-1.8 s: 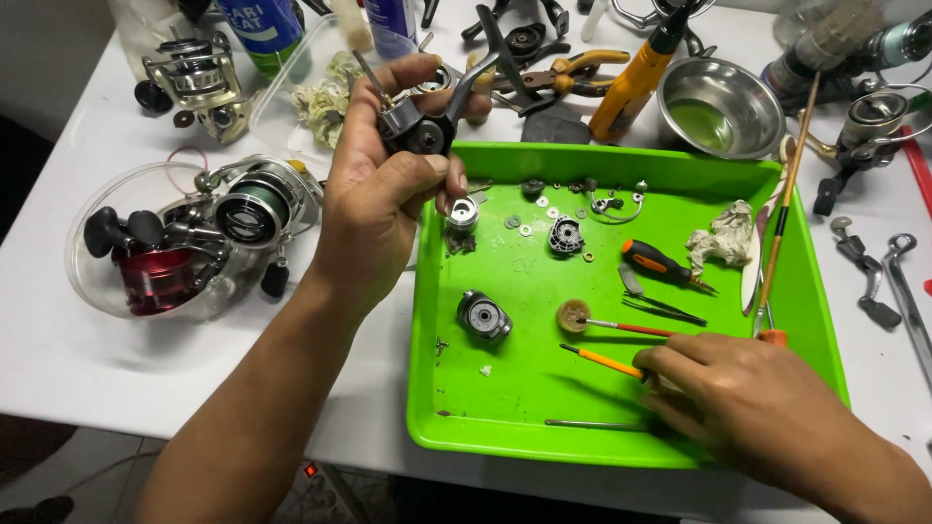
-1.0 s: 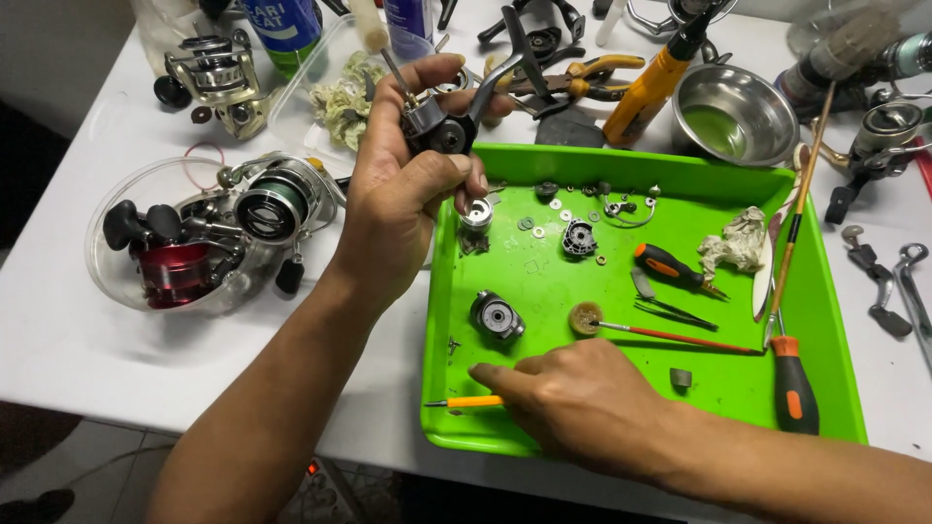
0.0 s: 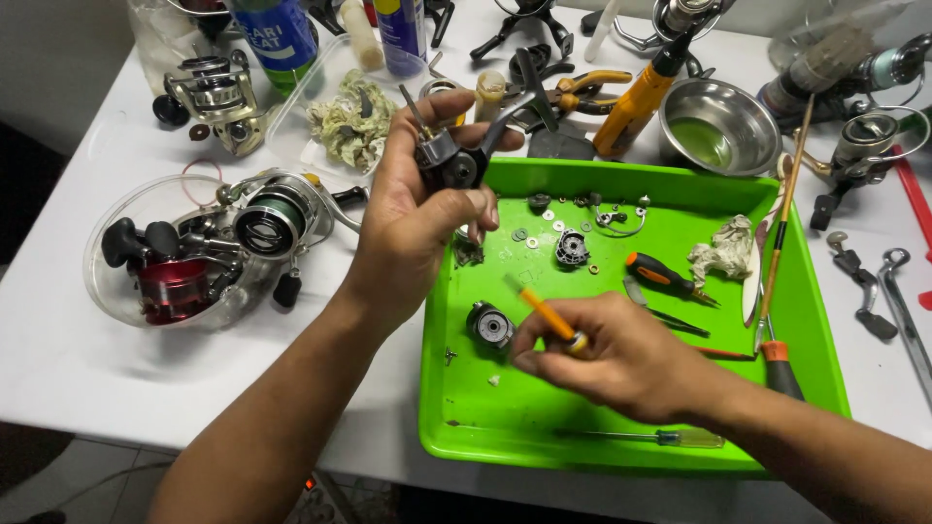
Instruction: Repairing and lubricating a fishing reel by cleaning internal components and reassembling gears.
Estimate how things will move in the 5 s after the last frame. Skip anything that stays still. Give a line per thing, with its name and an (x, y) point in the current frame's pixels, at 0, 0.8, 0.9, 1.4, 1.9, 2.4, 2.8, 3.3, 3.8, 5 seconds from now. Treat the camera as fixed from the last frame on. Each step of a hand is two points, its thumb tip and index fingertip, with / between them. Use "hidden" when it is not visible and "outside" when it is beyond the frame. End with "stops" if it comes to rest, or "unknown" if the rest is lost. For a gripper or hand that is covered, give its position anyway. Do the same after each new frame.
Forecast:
dark grey fishing reel body: (454, 164) (558, 253) (558, 252) (554, 251) (542, 247) (503, 208) (502, 203) (502, 202) (516, 218) (531, 233)
yellow and white screwdriver: (569, 335) (666, 288) (667, 287) (674, 289) (678, 289) (608, 332) (571, 380) (602, 392) stops
short black and orange screwdriver: (663, 275) (663, 275) (663, 275) (663, 275) (663, 275) (663, 275) (663, 275) (663, 275) (674, 261) (676, 290)
left hand: (482, 205)/(469, 112) (597, 302)/(583, 187) (597, 302)/(583, 187) (596, 291)/(575, 174) (596, 280)/(557, 165) (557, 238)/(512, 132) (552, 232)/(510, 129) (550, 228)/(506, 125) (556, 243)/(528, 145) (575, 263)/(546, 159)
right hand: (522, 363)/(525, 362) (612, 301)/(603, 300) (610, 303)/(601, 303) (598, 292)/(636, 294) (596, 285)/(646, 290) (609, 358)/(594, 320) (580, 407)/(583, 374) (759, 347)/(773, 324) (670, 281)/(691, 258) (678, 307)/(652, 279)

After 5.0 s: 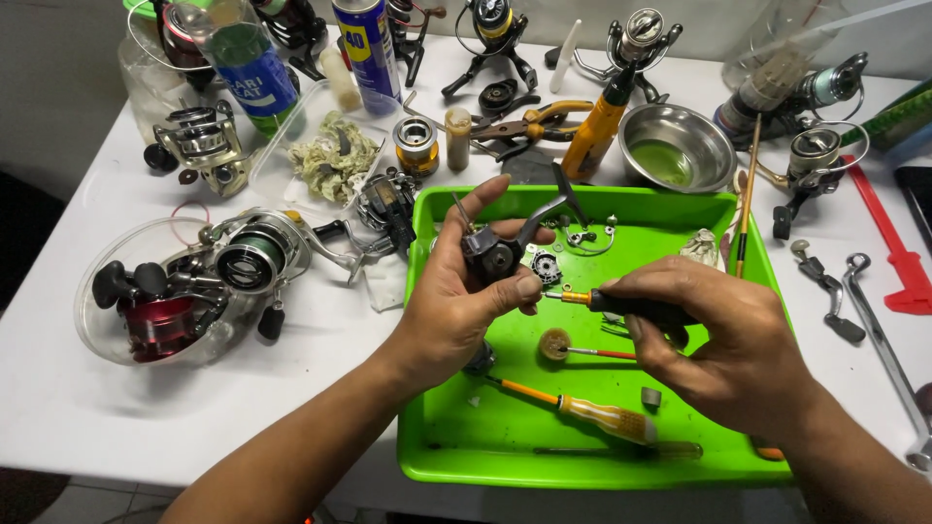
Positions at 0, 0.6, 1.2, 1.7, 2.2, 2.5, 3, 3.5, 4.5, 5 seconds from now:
dark grey fishing reel body: (494, 256) (500, 266) (501, 261) (521, 270) (535, 278) (540, 279) (539, 279) (540, 279) (542, 282) (545, 286)
short black and orange screwdriver: (629, 303) hidden hidden hidden (615, 337) (616, 337) (624, 337) (628, 339) (628, 338) (633, 344)
left hand: (534, 282)/(505, 187) (547, 292)/(513, 191) (499, 256)/(511, 197) (513, 284)/(532, 209) (530, 298)/(555, 225) (537, 296)/(566, 239) (540, 291)/(572, 247) (540, 293)/(574, 252) (545, 296)/(576, 257) (550, 299)/(579, 259)
right hand: (633, 319)/(606, 294) (594, 357)/(560, 304) (596, 350)/(563, 305) (585, 352)/(549, 307) (583, 355)/(552, 310) (585, 353)/(554, 311) (588, 352)/(557, 306) (592, 354)/(558, 306) (594, 351)/(562, 302) (599, 352)/(562, 308)

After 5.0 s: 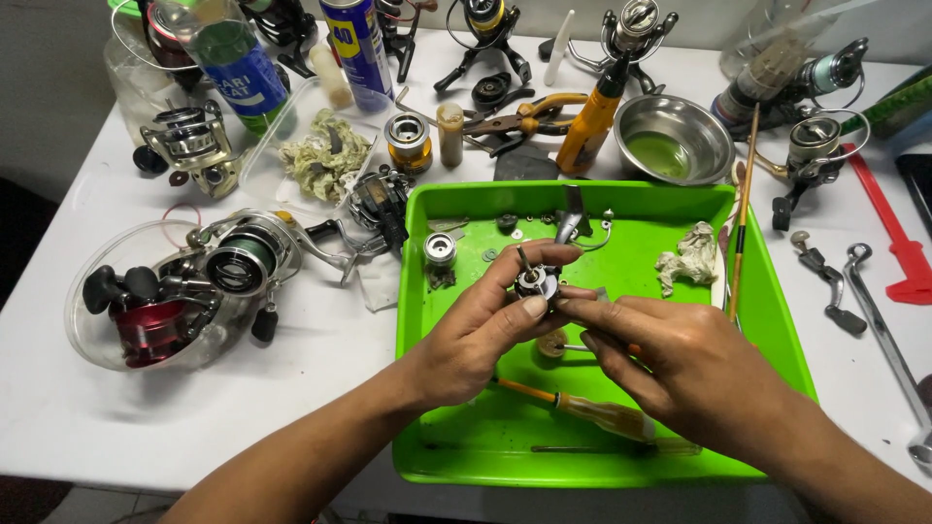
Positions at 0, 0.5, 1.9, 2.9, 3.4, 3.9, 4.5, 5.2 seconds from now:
left hand: (542, 299)/(572, 257) (546, 305)/(578, 259) (542, 297)/(574, 262) (538, 291)/(564, 254) (553, 327)/(562, 257) (555, 327)/(559, 256) (556, 330)/(560, 255) (559, 337)/(559, 256)
right hand: (594, 351)/(557, 307) (588, 356)/(564, 304) (592, 347)/(604, 331) (595, 349)/(609, 335) (593, 352)/(609, 337) (592, 355)/(610, 340) (593, 359)/(609, 340) (598, 362)/(601, 333)

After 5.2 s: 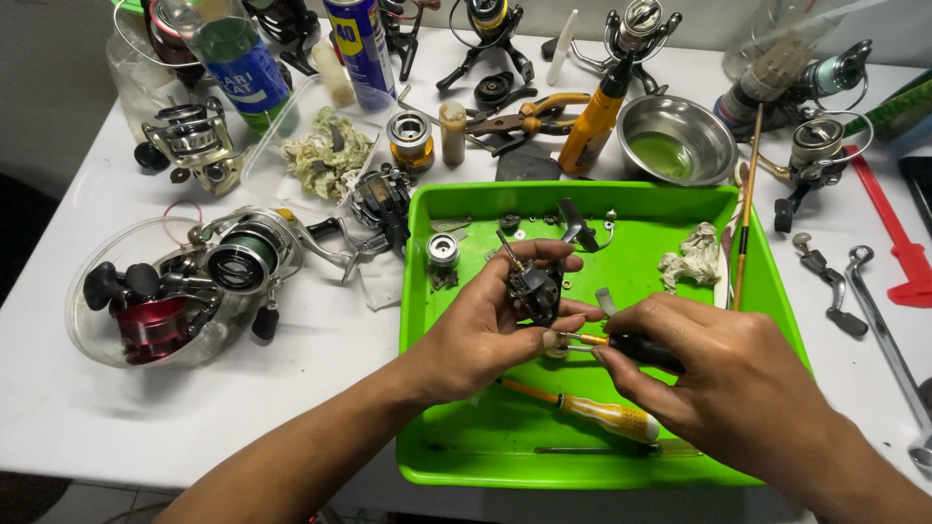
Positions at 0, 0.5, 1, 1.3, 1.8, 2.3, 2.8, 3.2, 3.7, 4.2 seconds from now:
dark grey fishing reel body: (536, 293) (538, 293) (544, 298) (545, 306) (544, 305) (528, 283) (522, 279) (522, 278) (537, 291) (542, 298)
short black and orange screwdriver: (641, 349) (639, 353) (631, 361) (628, 359) (623, 356) (618, 352) hidden hidden hidden hidden
left hand: (562, 336)/(563, 256) (562, 339)/(564, 257) (564, 342)/(572, 266) (560, 345)/(577, 275) (569, 350)/(577, 280) (555, 319)/(552, 248) (549, 315)/(543, 242) (552, 312)/(544, 241) (550, 320)/(570, 261) (549, 329)/(579, 272)
right hand: (601, 362)/(605, 333) (602, 364)/(595, 333) (616, 376)/(572, 332) (614, 386)/(565, 338) (612, 385)/(562, 357) (597, 370)/(559, 318) (583, 386)/(559, 327) (600, 360)/(562, 325) stops

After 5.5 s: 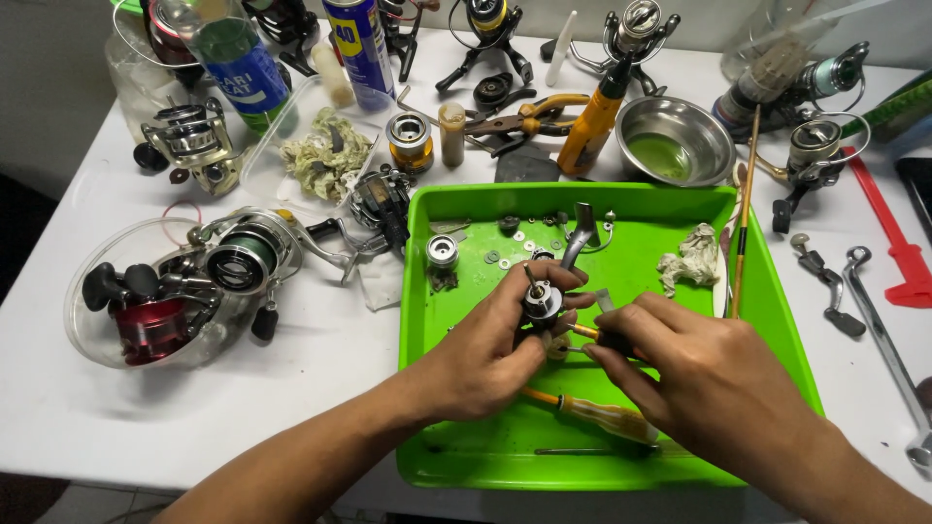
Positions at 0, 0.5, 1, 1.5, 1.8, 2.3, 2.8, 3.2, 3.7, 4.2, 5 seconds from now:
short black and orange screwdriver: (617, 342) (611, 333) (646, 336) (629, 305) (626, 318) (627, 318) (625, 325) (624, 324) (616, 323) (628, 331) (616, 333)
left hand: (552, 331)/(576, 287) (544, 318)/(563, 280) (541, 332)/(560, 277) (539, 290)/(558, 274) (538, 287)/(555, 272) (539, 290)/(554, 275) stops
right hand: (595, 357)/(610, 340) (599, 350)/(607, 330) (618, 359)/(626, 302) (603, 333)/(616, 277) (600, 345)/(666, 318) (607, 335)/(670, 313) (626, 346)/(646, 292) (626, 351)/(648, 296) (620, 333)/(664, 317) (598, 342)/(680, 332) (603, 349)/(648, 329)

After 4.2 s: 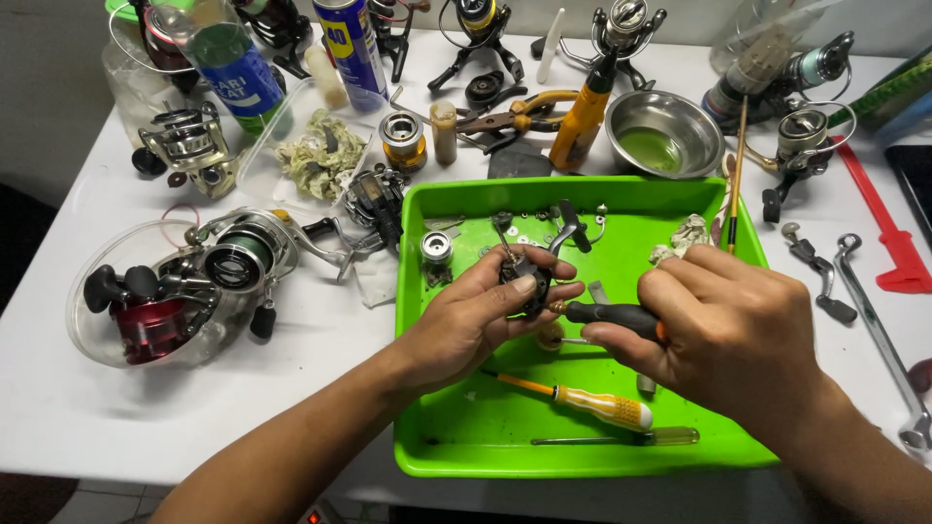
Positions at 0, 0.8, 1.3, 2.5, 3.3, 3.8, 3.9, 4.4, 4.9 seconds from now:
short black and orange screwdriver: (617, 317) (605, 320) (604, 322) (610, 327) (598, 331) (582, 330) (582, 329) (607, 312) (606, 299)
left hand: (529, 279)/(548, 265) (533, 285)/(549, 267) (534, 285)/(551, 270) (518, 323)/(545, 278) (528, 308)/(542, 277) (525, 303)/(538, 271) (522, 304)/(536, 271) (513, 314)/(529, 265) (503, 293)/(518, 254)
right hand: (588, 329)/(668, 317) (592, 335)/(637, 315) (605, 339)/(617, 302) (612, 339)/(620, 318) (603, 335)/(596, 323) (588, 343)/(586, 322) (587, 343)/(587, 322) (607, 324)/(610, 305) (616, 302)/(602, 283)

